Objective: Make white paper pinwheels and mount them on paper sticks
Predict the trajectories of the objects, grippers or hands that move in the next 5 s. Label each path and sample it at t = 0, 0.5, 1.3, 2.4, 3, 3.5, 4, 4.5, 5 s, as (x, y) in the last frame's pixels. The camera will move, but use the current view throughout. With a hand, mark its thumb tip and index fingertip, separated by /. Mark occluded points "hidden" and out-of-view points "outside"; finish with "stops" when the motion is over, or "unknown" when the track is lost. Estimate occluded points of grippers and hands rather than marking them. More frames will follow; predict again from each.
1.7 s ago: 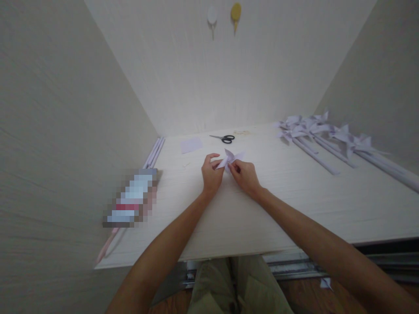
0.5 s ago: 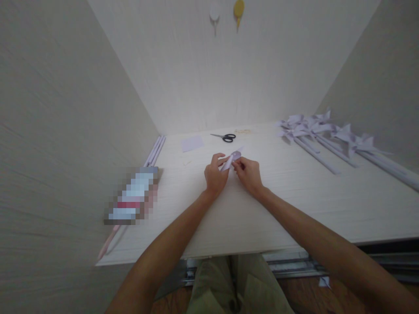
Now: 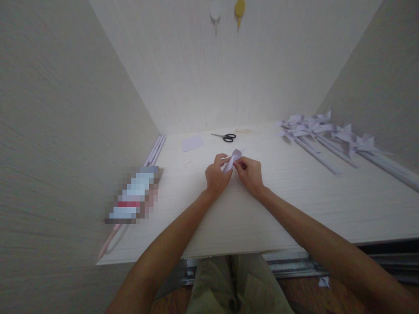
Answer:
left hand: (231, 168)/(229, 157) (235, 168)/(231, 157) (237, 169)/(232, 155) (237, 170)/(233, 157) (237, 169)/(237, 155) (231, 169)/(236, 154) (231, 171)/(237, 155) (230, 166)/(233, 154) (228, 167)/(232, 154)
right hand: (235, 162)/(235, 167) (237, 162)/(236, 166) (236, 161)/(235, 164) (237, 161)/(234, 165) (240, 160)/(238, 167) (238, 161)/(234, 162) (240, 158)/(238, 165) (234, 160)/(234, 159) (233, 162)/(230, 157)

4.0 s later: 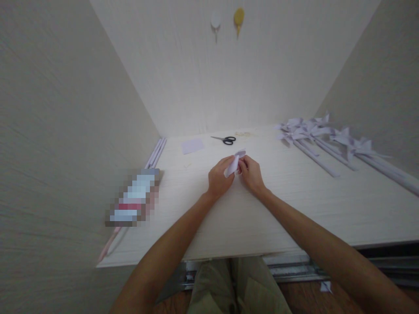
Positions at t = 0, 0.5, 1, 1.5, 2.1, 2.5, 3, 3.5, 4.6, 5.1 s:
right hand: (240, 161)/(238, 167) (234, 163)/(234, 161) (233, 164)/(230, 159) (232, 166)/(232, 160) (233, 167)/(235, 165) (233, 163)/(235, 161) (237, 162)/(234, 165) (237, 163)/(236, 166) stops

